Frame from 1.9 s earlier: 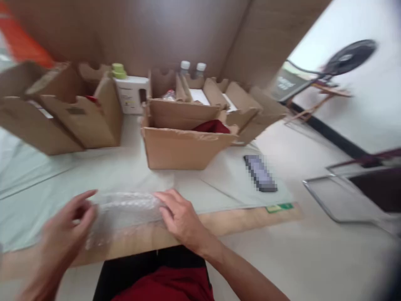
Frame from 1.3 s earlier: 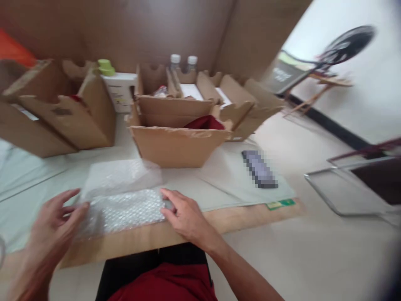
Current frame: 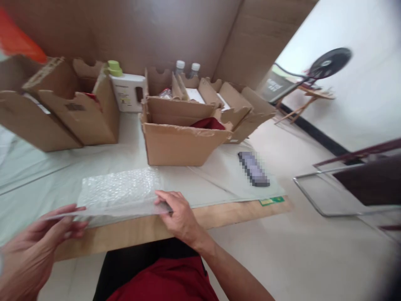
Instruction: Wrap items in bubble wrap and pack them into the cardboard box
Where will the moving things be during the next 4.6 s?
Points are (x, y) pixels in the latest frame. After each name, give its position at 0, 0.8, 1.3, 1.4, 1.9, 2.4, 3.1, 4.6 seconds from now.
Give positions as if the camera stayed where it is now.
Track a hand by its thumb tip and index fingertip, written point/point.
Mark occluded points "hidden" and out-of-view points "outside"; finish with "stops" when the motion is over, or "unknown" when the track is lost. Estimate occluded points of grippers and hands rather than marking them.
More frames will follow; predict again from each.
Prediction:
bubble wrap sheet: (119, 196) (125, 205) (124, 211) (126, 206) (125, 206) (126, 204) (123, 206) (112, 218)
left hand: (74, 212)/(78, 215) (83, 216)/(76, 215) (103, 176)/(102, 167) (111, 170)/(107, 154) (104, 254)/(116, 234) (105, 223)/(110, 223) (109, 228)/(114, 215) (96, 232)/(100, 228)
right hand: (159, 209)/(154, 193) (163, 190)/(163, 180) (157, 217)/(158, 193) (156, 224)/(151, 207) (145, 233)/(134, 228) (132, 207)/(130, 203) (143, 211)/(135, 209) (129, 217)/(123, 204)

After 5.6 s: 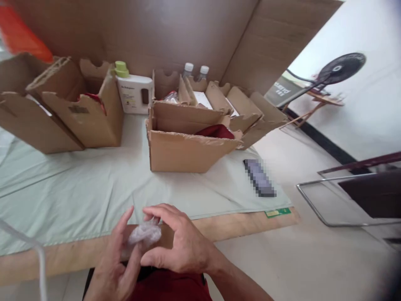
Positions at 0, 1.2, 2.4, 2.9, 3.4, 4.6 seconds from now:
bubble wrap sheet: (144, 236) (232, 107) hidden hidden hidden (141, 127)
cardboard box with maroon snack bag: (189, 140) (196, 134) (196, 140) (149, 160) (194, 151) (129, 138)
left hand: (140, 239)/(130, 208) (160, 155)/(170, 149) (166, 151)/(148, 131) (96, 179)/(97, 162) (122, 184)/(116, 150) (154, 190)/(122, 167)
right hand: (140, 262)/(142, 215) (245, 107)/(240, 110) (234, 157)/(235, 142) (202, 171)/(197, 155) (219, 178)/(212, 166) (156, 140)/(151, 137)

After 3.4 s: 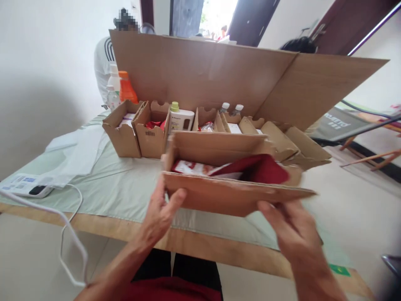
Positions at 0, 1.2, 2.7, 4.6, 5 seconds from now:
bubble wrap sheet: hidden (186, 154) (190, 129) stops
cardboard box with maroon snack bag: (229, 176) (177, 157) (185, 124) stops
cardboard box with red packets: (152, 130) (152, 130) (180, 183) (205, 163) (205, 163)
bubble wrap strip: hidden hidden (78, 157) (111, 166) (176, 208)
left hand: (185, 186)/(177, 165) (190, 199)/(173, 177) (132, 203)/(113, 187) (141, 185)/(144, 188) (189, 224)/(193, 220)
right hand: (247, 200)/(242, 190) (193, 161)/(189, 158) (226, 197)/(227, 182) unknown

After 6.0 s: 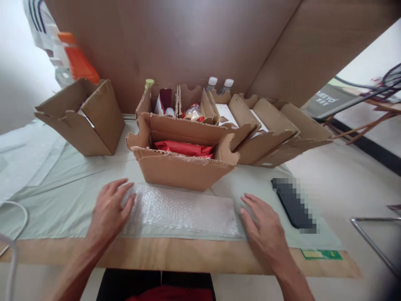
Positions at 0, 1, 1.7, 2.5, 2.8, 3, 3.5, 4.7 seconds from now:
cardboard box with red packets: (183, 155) (199, 154) (192, 153) stops
bubble wrap strip: (185, 212) (185, 212) (186, 215) (167, 234) (135, 222) (132, 224) (124, 193) (125, 210)
left hand: (135, 194)/(136, 186) (167, 183)/(165, 173) (161, 207)/(164, 201) (115, 189)/(114, 187) (121, 180)/(114, 157) (123, 278)/(130, 233) (119, 209)/(117, 189) (120, 236)/(121, 219)
right hand: (243, 209)/(240, 200) (220, 178)/(219, 176) (201, 223)/(193, 215) (215, 245)/(210, 225) (161, 262)/(152, 251) (162, 254)/(156, 252) (155, 231)/(142, 218) (143, 230)/(133, 226)

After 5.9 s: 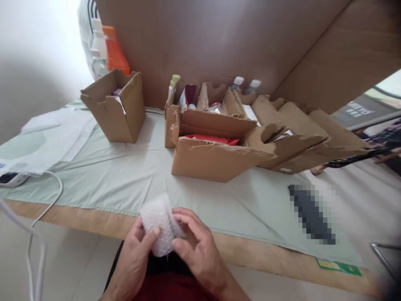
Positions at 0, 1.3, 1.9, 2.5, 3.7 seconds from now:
cardboard box with red packets: (216, 149) (220, 149) (213, 141) (220, 151) (278, 160)
bubble wrap strip: (160, 224) (220, 130) (190, 139) (190, 145) (208, 156)
left hand: (159, 222)/(158, 209) (186, 169)/(196, 165) (184, 168)/(167, 138) (196, 158)/(188, 150) (210, 174)/(205, 157)
right hand: (174, 238)/(171, 217) (230, 132)/(219, 129) (215, 134)/(205, 122) (246, 171)/(244, 166) (301, 189)/(294, 172)

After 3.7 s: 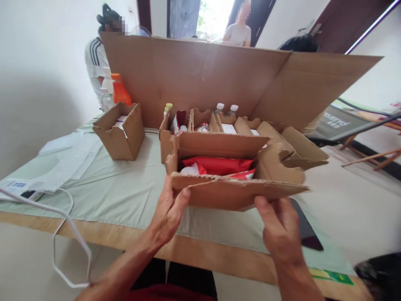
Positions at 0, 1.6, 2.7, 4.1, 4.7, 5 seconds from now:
cardboard box with red packets: (229, 174) (147, 133) stops
cardboard box with tissue packs: (120, 131) (120, 131) (117, 158) (193, 158) stops
bubble wrap strip: hidden hidden (56, 164) (56, 164) (55, 159) (90, 173)
left hand: (188, 186)/(187, 172) (154, 159)/(141, 152) (91, 195)/(65, 186) (119, 203)/(122, 192) (119, 203)/(122, 193) (101, 201)/(93, 190)
right hand: (256, 195)/(254, 182) (165, 171)/(161, 167) (141, 168)/(137, 170) (132, 180)/(128, 178) (58, 168)/(57, 171) (121, 171)/(122, 172)

